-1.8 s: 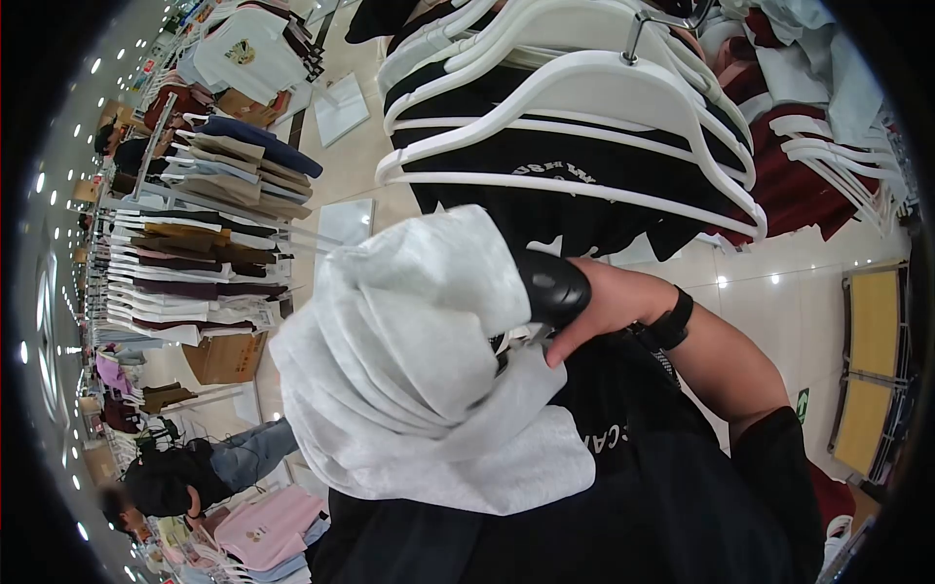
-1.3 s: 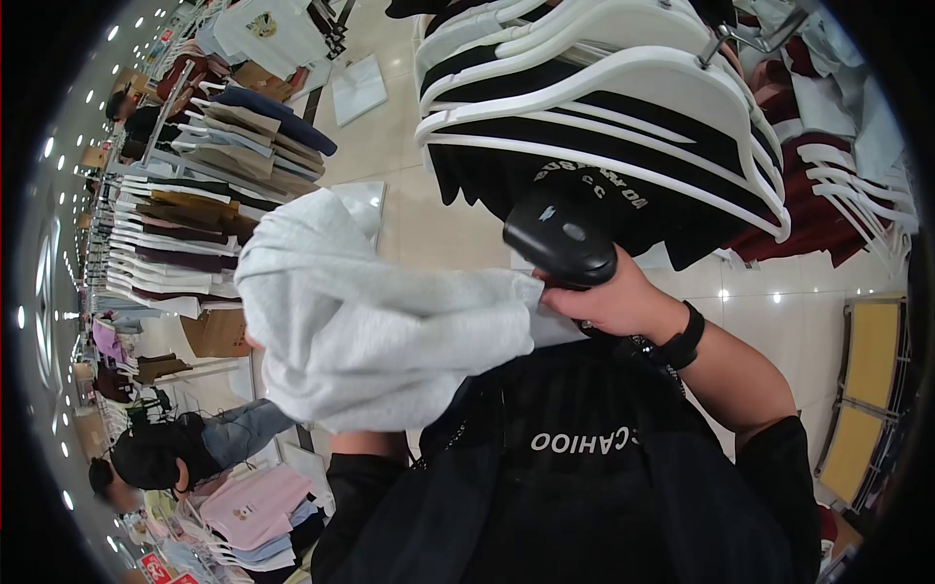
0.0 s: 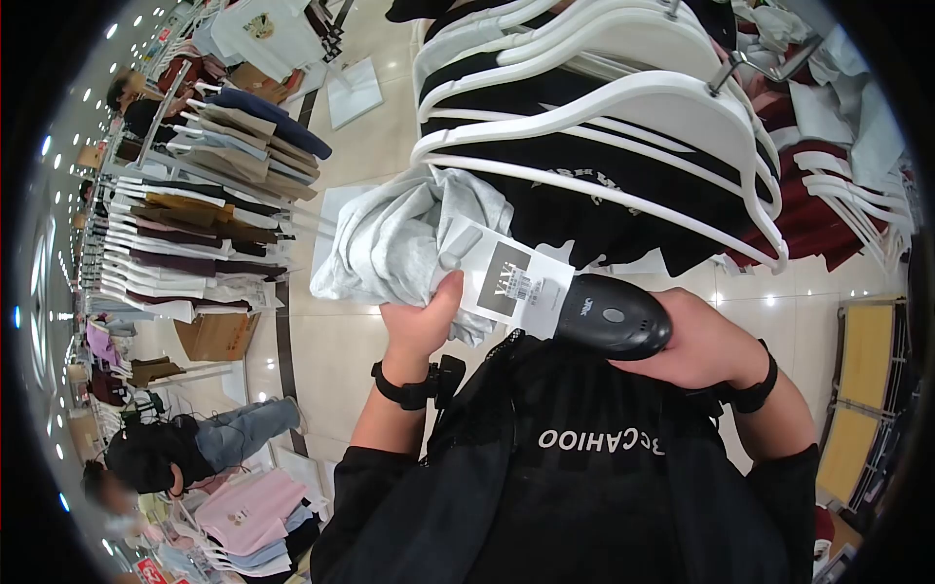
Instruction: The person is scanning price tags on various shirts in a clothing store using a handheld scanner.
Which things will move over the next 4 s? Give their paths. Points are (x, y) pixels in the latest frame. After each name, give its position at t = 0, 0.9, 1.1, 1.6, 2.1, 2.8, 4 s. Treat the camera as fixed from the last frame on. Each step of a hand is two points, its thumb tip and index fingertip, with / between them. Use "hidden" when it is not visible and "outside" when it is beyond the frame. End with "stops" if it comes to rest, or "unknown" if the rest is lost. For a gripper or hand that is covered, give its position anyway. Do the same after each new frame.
black handheld barcode scanner: (614, 317) (611, 332) (647, 342) (709, 326) (688, 337) (684, 354) hidden
light gray sweatshirt: (409, 245) (494, 290) (527, 308) (572, 337) (594, 368) (596, 376) hidden
left hand: (454, 276)/(426, 233) (577, 432)/(594, 301) (589, 435)/(617, 312) (590, 451)/(642, 327) (571, 468)/(638, 381) (538, 411)/(572, 359) unknown
right hand: (622, 361)/(606, 322) (612, 371)/(613, 290) (650, 388)/(647, 315) (680, 377)/(690, 317) (672, 392)/(672, 303) (696, 409)/(689, 351) unknown

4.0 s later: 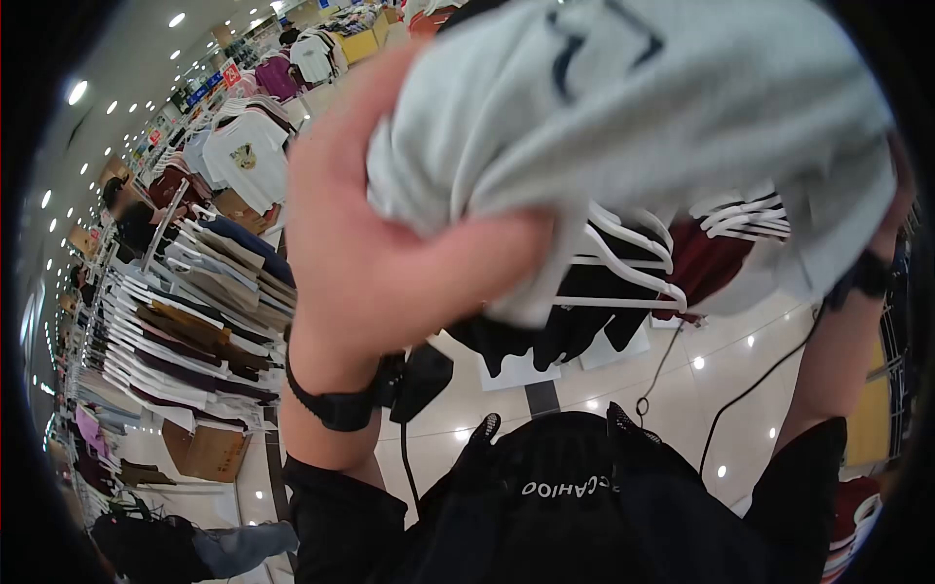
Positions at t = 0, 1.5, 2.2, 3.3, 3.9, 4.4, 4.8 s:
black handheld barcode scanner: hidden (692, 230) (698, 222) (680, 353) (726, 340) (635, 345) (610, 351)
light gray sweatshirt: (628, 124) (430, 147) stops
black printed shirt: (562, 324) (562, 324) (547, 285) (561, 352) (617, 359) (582, 364) (523, 366)
left hand: (501, 237)/(478, 57) (400, 235)/(404, 228) (401, 275)/(407, 278) (482, 339)/(485, 353) (534, 402)/(535, 389) (584, 395)/(568, 359) (521, 366)/(490, 340)
right hand: (877, 157)/(839, 92) (672, 256)/(677, 232) (674, 250)/(681, 226) (664, 374)/(667, 351) (673, 368)/(688, 347) (598, 390)/(603, 339) (602, 385)/(586, 345)

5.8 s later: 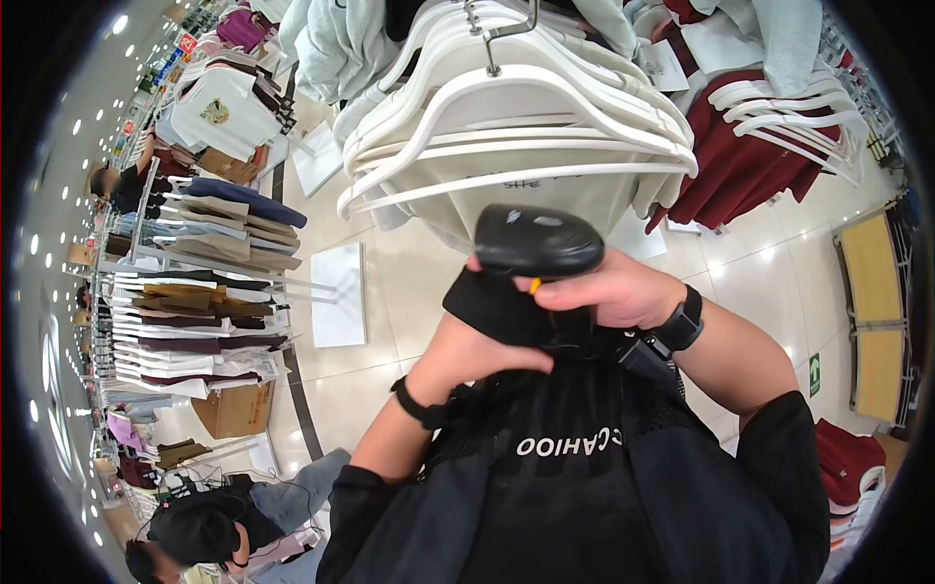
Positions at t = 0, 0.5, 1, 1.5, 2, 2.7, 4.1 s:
black handheld barcode scanner: (536, 245) (633, 248) (604, 332) (618, 323) (553, 278) (744, 278) outside
black printed shirt: (497, 310) (430, 307) (407, 301) (417, 303) (477, 283) (606, 350) outside
left hand: (544, 355)/(533, 268) (404, 285)/(431, 257) (383, 260)/(427, 235) (389, 268)/(435, 247) (512, 319)/(517, 278) (500, 390)/(499, 357) (301, 91)/(309, 95)
right hand: (548, 288)/(507, 255) (616, 302)/(588, 254) (622, 371)/(613, 339) (631, 368)/(619, 330) (564, 316)/(553, 254) (740, 331)/(726, 264) outside

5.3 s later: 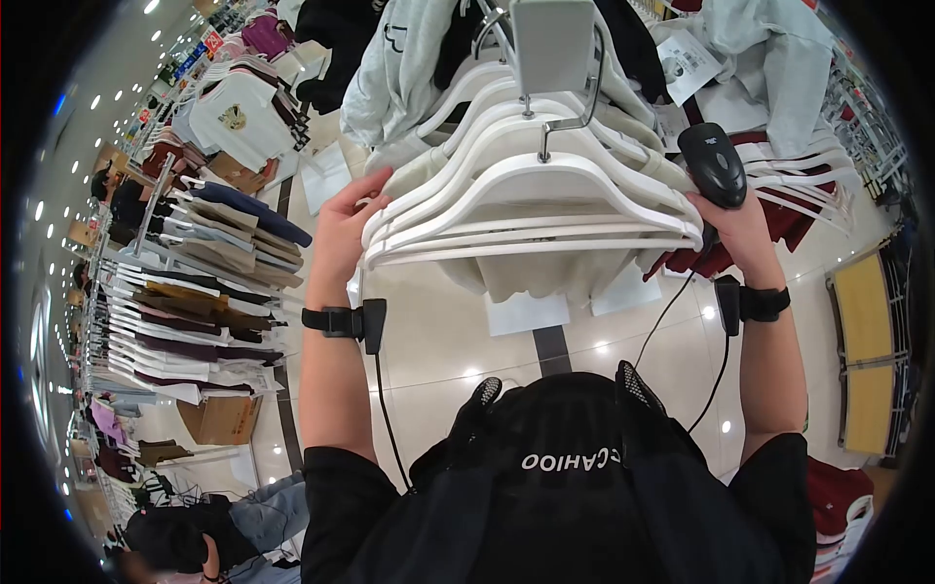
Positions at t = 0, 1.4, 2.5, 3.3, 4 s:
black handheld barcode scanner: (713, 165) (724, 185) (676, 322) (623, 319) (603, 335)
cream shirt with lettering: (538, 266) (540, 275) (574, 350) (516, 331) (488, 374)
left hand: (388, 193)/(388, 169) (442, 287)/(452, 289) (511, 354)/(511, 349) (544, 322)/(512, 303) (410, 376)/(365, 305)
right hand: (691, 194)/(690, 168) (695, 206)/(699, 175) (649, 354)/(652, 319) (605, 351)/(585, 299) (617, 382)/(557, 328)

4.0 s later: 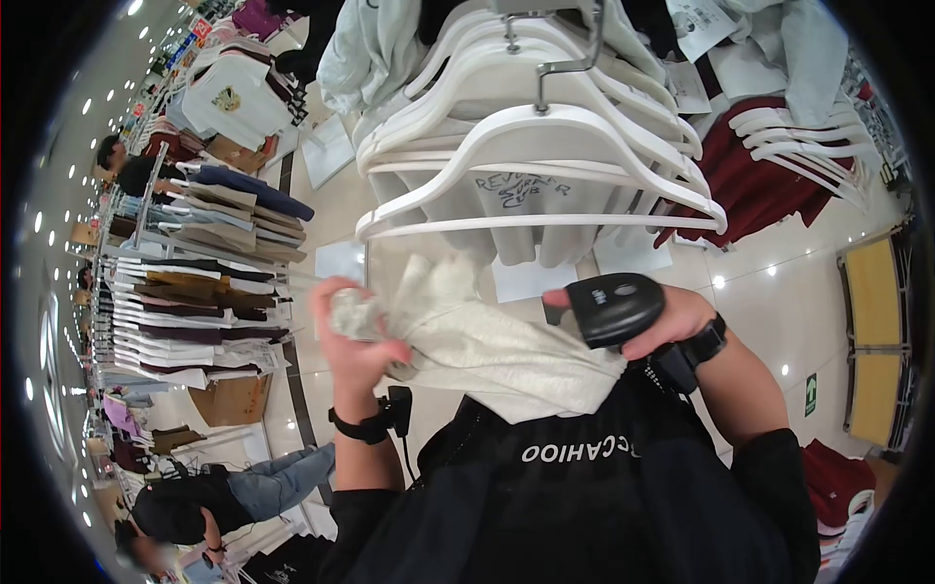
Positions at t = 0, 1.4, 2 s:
black handheld barcode scanner: (614, 308) (628, 325) (568, 330)
cream shirt with lettering: (489, 350) (420, 312) (470, 301)
left hand: (406, 354)/(358, 279) (393, 309)/(431, 255) (498, 320)/(527, 302)
right hand: (629, 360)/(564, 299) (638, 368)/(626, 331) (566, 370)/(562, 285)

